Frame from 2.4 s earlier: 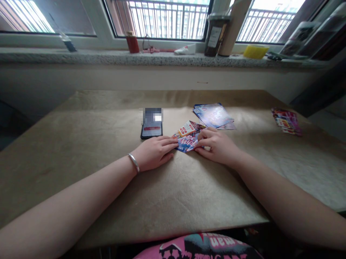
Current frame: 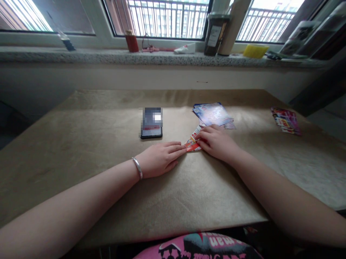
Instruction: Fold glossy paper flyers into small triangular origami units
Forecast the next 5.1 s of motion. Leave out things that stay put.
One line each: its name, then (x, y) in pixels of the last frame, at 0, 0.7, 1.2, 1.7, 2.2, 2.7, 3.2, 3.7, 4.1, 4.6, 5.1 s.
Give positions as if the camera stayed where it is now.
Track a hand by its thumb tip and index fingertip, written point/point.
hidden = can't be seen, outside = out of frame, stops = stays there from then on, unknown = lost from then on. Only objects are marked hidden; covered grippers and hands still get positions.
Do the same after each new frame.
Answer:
left hand: (177, 160)/(189, 151) (177, 160)/(188, 152) (178, 159)/(188, 152) (177, 158)/(184, 157) (177, 158)/(180, 158) stops
right hand: (199, 141)/(197, 141) (190, 146)/(194, 146) (190, 146)/(193, 146) (189, 147)/(193, 146) (190, 146)/(194, 146) (191, 145)/(193, 146) (190, 146)/(193, 146) (189, 150)/(184, 154) (189, 152)/(186, 154) (193, 151)/(189, 156) (188, 152)/(182, 156)

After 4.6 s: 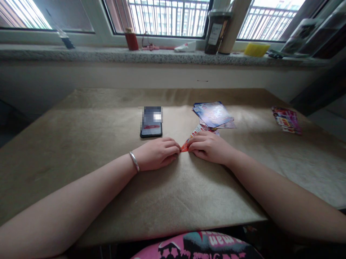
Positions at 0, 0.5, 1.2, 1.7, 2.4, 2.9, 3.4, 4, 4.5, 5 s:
left hand: (177, 157)/(180, 156) (178, 155)/(181, 155) (175, 154)/(177, 156) (176, 155)/(182, 149) (176, 157)/(183, 149) (176, 158)/(186, 150) (175, 159)/(184, 153) (174, 158)/(175, 157) stops
right hand: (193, 149)/(189, 154) (188, 151)/(182, 154) (195, 150)/(193, 154) (189, 149)/(186, 151) (196, 148)/(193, 150) (195, 147)/(192, 150) (201, 145)/(198, 149) (209, 145)/(205, 148) (213, 144)/(210, 149) (208, 144)/(205, 143)

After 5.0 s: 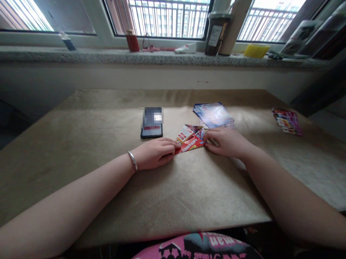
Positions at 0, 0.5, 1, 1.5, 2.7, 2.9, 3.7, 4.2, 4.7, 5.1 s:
red and blue glossy flyer: (191, 139) (185, 142) (185, 144) (185, 143) (186, 147) (187, 145) (187, 143) (187, 142) (185, 137) (184, 136)
left hand: (173, 155)/(176, 158) (179, 158)/(185, 153) (181, 164)/(185, 146) (180, 162)/(184, 146) (176, 148)/(177, 129) (171, 141)/(174, 128) (168, 146)/(167, 145) (163, 144)/(159, 147) (161, 144)/(158, 146) (164, 141)/(157, 145)
right hand: (208, 144)/(205, 144) (195, 141)/(192, 139) (194, 142)/(189, 133) (199, 134)/(197, 138) (194, 155)/(187, 140) (195, 153)/(189, 139) (202, 150)/(198, 146) (211, 148)/(200, 145) (206, 143)/(204, 146) (200, 141)/(203, 143)

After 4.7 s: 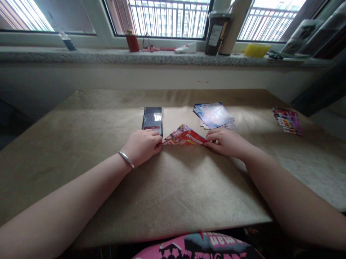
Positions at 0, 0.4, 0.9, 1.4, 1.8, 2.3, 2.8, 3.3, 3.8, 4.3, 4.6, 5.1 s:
red and blue glossy flyer: (184, 137) (184, 136) (183, 137) (185, 135) (184, 137) (184, 144) (183, 142) (181, 139) (179, 139) (179, 141) (179, 140) (182, 136)
left hand: (160, 144)/(157, 146) (164, 141)/(156, 145) (163, 142)/(155, 145) (165, 142)/(167, 133) (168, 143)/(171, 139) (172, 152)/(176, 153) (175, 158)/(172, 157) (174, 158)/(172, 158) (178, 152)/(173, 156) (173, 150)/(167, 154) (171, 149)/(167, 150) (175, 152)/(175, 150)
right hand: (206, 143)/(204, 146) (200, 141)/(203, 143) (203, 144)/(202, 139) (204, 138)/(203, 138) (203, 145)/(203, 146) (202, 156)/(200, 155) (198, 160)/(193, 158) (196, 153)/(192, 156) (193, 151)/(191, 154) (193, 153)/(191, 151) (193, 151)/(188, 151) (196, 148)/(191, 147)

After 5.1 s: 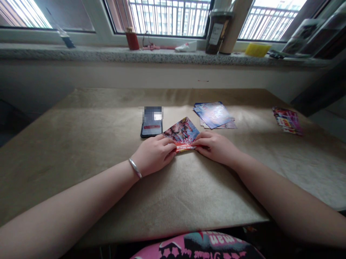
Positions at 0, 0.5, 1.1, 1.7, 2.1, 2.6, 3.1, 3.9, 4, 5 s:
left hand: (176, 153)/(176, 150) (175, 154)/(176, 149) (175, 154)/(176, 148) (175, 155)/(174, 150) (175, 154)/(175, 149) (177, 153)/(178, 148) (177, 153)/(178, 147) (181, 165)/(183, 147) (182, 167)/(183, 146) (179, 167)/(186, 153)
right hand: (197, 148)/(192, 148) (196, 148)/(190, 147) (195, 148)/(193, 148) (194, 148)/(192, 148) (195, 148)/(192, 149) (194, 148)/(192, 149) (194, 148)/(191, 148) (194, 150)/(187, 151) stops

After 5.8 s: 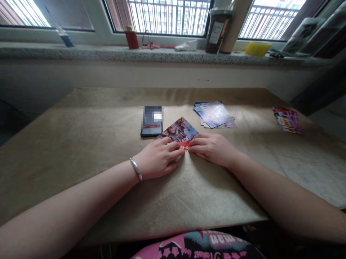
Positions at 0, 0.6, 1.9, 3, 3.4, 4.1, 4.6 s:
right hand: (193, 151)/(189, 152) (199, 149)/(195, 152) (214, 144)/(212, 149) (208, 143)/(210, 140) stops

